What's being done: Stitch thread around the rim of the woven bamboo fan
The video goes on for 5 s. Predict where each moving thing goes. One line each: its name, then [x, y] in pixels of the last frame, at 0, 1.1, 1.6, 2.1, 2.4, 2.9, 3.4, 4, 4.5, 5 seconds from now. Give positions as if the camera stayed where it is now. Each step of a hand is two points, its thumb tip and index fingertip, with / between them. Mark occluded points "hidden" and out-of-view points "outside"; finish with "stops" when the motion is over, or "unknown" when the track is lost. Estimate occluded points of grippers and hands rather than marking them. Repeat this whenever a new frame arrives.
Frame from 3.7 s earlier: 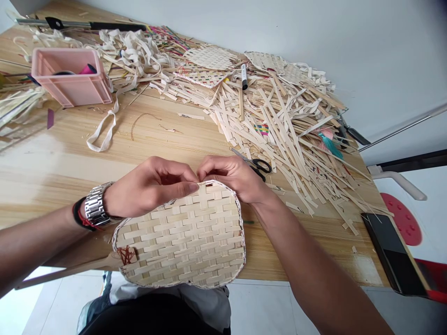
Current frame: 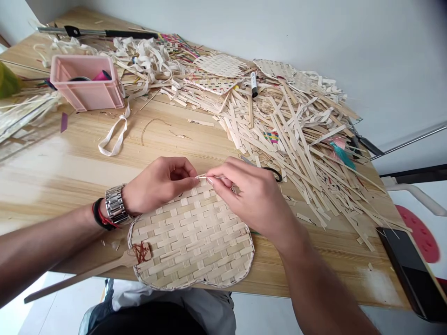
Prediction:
woven bamboo fan: [191, 234] [191, 244] [191, 242] [192, 243] [194, 246] [199, 250] [199, 245] [199, 247] stops
left hand: [204, 182]/[196, 185] [201, 183]/[194, 186] [199, 180]/[192, 184] [201, 180]/[191, 186] [202, 184]/[194, 189] [207, 190]/[201, 191] [208, 188]/[203, 191] [209, 189]/[203, 193] [209, 188]/[193, 182] [210, 191]/[196, 182]
right hand: [214, 177]/[207, 182] [205, 186]/[203, 190] [199, 199]/[193, 182] [196, 200]/[197, 184] [197, 196]/[199, 177] [201, 192]/[207, 168] [219, 166]/[211, 168] [211, 176]/[204, 193] [210, 177]/[196, 178] [214, 172]/[201, 167]

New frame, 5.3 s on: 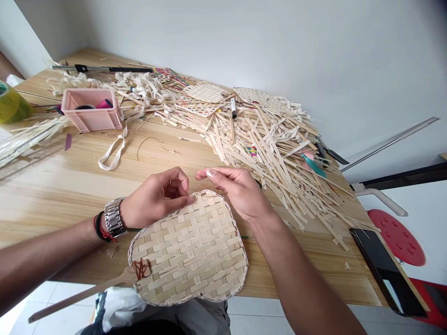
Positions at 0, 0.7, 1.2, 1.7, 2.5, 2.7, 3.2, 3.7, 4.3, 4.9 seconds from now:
sewing needle with thread: [201, 177] [237, 152] [239, 157] [289, 154] [334, 177] [331, 161] [232, 165] [212, 172] [205, 183] hidden
left hand: [197, 201]/[186, 192] [195, 200]/[185, 192] [196, 200]/[185, 193] [196, 201]/[187, 192] [195, 199]/[190, 189] [195, 199]/[189, 190] [195, 211]/[192, 199] [195, 209]/[195, 203] [195, 210]/[195, 207] [196, 212]/[195, 211]
right hand: [206, 172]/[198, 175] [245, 151]/[240, 148] [247, 154]/[250, 148] [290, 152]/[302, 151] [350, 151]/[338, 151] [331, 154]/[338, 152] [233, 161]/[231, 162] [213, 174]/[215, 162] [209, 182]/[203, 181] [204, 194]/[202, 197]

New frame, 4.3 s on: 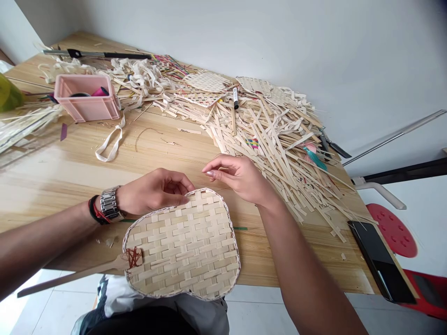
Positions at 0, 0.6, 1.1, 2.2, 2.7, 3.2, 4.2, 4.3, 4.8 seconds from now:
woven bamboo fan: [182, 247] [184, 244] [184, 243] [184, 242] [184, 242] [184, 242] [184, 240] stops
sewing needle with thread: [205, 175] hidden hidden [197, 185] [198, 184] [197, 183] [201, 181] stops
right hand: [208, 173]/[203, 172] [203, 185]/[201, 189] [202, 185]/[199, 188] [201, 186]/[198, 182] [201, 187]/[199, 181] [201, 182]/[197, 181] [204, 182]/[199, 180] [204, 182]/[199, 181] [202, 177]/[199, 180]

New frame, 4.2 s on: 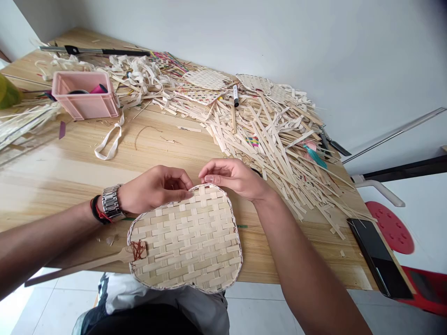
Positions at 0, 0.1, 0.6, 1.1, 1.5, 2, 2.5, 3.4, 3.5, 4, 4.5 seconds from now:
left hand: [195, 196]/[191, 197] [195, 197]/[192, 197] [196, 195]/[193, 195] [196, 191]/[191, 191] [196, 191]/[191, 191] [195, 190]/[190, 191] [194, 189]/[188, 190] [194, 192]/[185, 186] [193, 191]/[184, 177] [193, 191]/[188, 197] [193, 190]/[193, 192]
right hand: [204, 180]/[200, 179] [205, 181]/[200, 179] [202, 175]/[200, 179] [204, 177]/[201, 175] [204, 176]/[201, 173] [207, 174]/[207, 165] [208, 175]/[206, 167] [206, 179]/[200, 169] [206, 178]/[203, 169] [204, 179]/[207, 169] [206, 176]/[213, 167]

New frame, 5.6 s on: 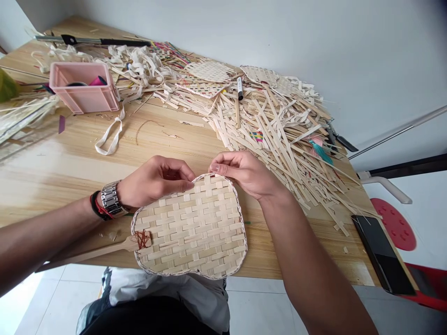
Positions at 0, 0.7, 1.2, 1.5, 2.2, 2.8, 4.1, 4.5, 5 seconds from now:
woven bamboo fan: [189, 228] [189, 232] [189, 228] [190, 229] [193, 226] [196, 228] [197, 217] [197, 213] [196, 212]
left hand: [196, 187]/[195, 188] [197, 193]/[197, 195] [195, 187]/[195, 190] [196, 189]/[196, 192] [196, 189]/[194, 198] [198, 192]/[197, 202] [197, 184]/[197, 184] [196, 182]/[195, 181] [195, 178]/[192, 180]
right hand: [208, 168]/[209, 172] [212, 178]/[213, 180] [210, 174]/[212, 179] [209, 176]/[212, 179] [210, 171]/[212, 175] [213, 172]/[216, 178] [211, 166]/[209, 172] [208, 165]/[207, 164] [207, 166]/[205, 167]

